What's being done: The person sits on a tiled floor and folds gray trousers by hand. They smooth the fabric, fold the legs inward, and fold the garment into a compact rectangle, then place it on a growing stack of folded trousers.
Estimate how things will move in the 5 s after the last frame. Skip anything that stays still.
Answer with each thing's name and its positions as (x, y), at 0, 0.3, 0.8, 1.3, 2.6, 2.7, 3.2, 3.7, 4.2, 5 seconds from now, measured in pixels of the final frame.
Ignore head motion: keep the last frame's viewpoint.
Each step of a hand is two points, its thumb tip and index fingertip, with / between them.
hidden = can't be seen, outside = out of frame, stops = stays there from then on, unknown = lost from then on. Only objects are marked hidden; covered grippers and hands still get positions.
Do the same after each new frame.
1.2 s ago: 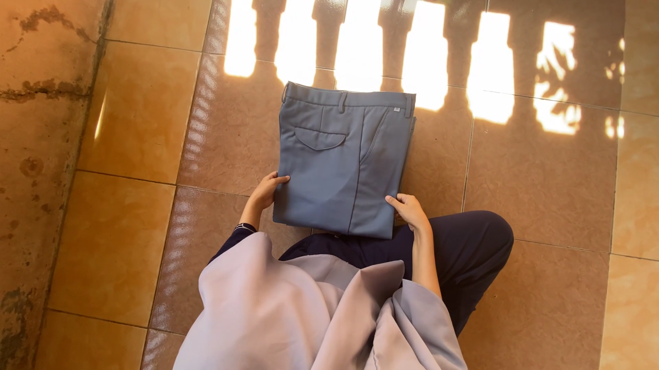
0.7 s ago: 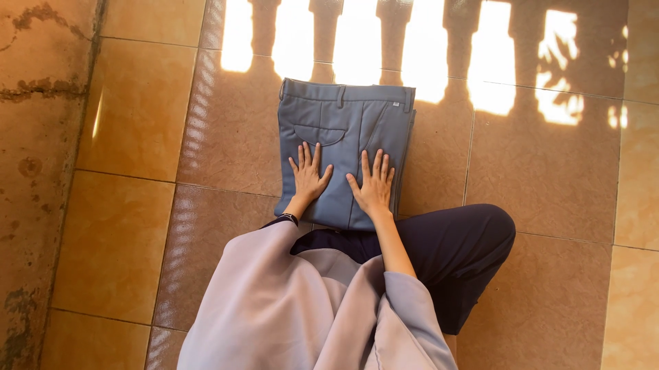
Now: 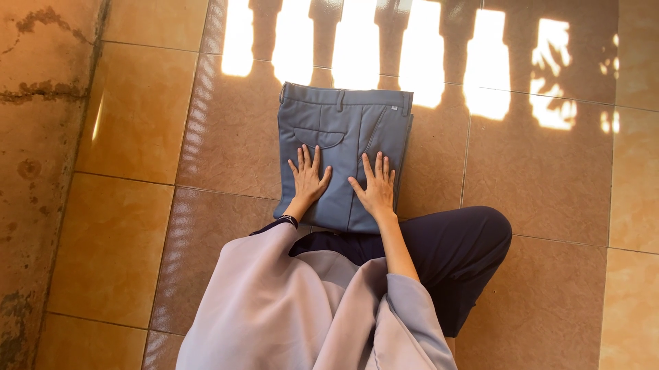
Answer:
left hand: (331, 168)/(318, 146) (347, 161)/(335, 138) (456, 187)/(462, 157) (552, 289)/(576, 264) outside outside outside outside outside outside
right hand: (349, 178)/(364, 154) (369, 174)/(386, 150) (477, 198)/(512, 184) (567, 319)/(613, 329) outside outside outside outside outside outside

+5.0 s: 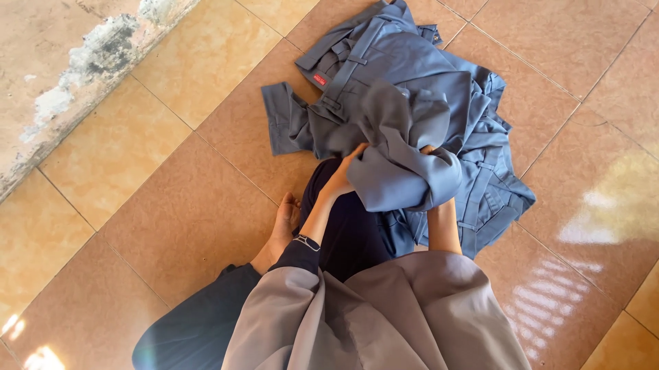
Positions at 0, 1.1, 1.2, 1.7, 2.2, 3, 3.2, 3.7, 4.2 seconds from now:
crumpled gray trousers: (396, 149) (182, 208) (186, 206) (185, 209) (177, 216) (202, 233) (203, 251) (203, 249) (206, 244)
left hand: (375, 179)/(360, 129) (226, 248)/(189, 238) (227, 248)/(198, 243) (186, 246)/(166, 254) (191, 214)/(176, 226) (237, 256)/(230, 250) (166, 251)/(176, 266) (178, 262)/(165, 261) (172, 266)/(169, 265)
right hand: (403, 163)/(405, 145) (238, 201)/(223, 183) (250, 213)/(233, 190) (244, 207)/(236, 193) (240, 241)/(243, 244) (194, 220)/(201, 204) (205, 247)/(193, 234) (207, 271)/(189, 259) (190, 219)/(198, 212)

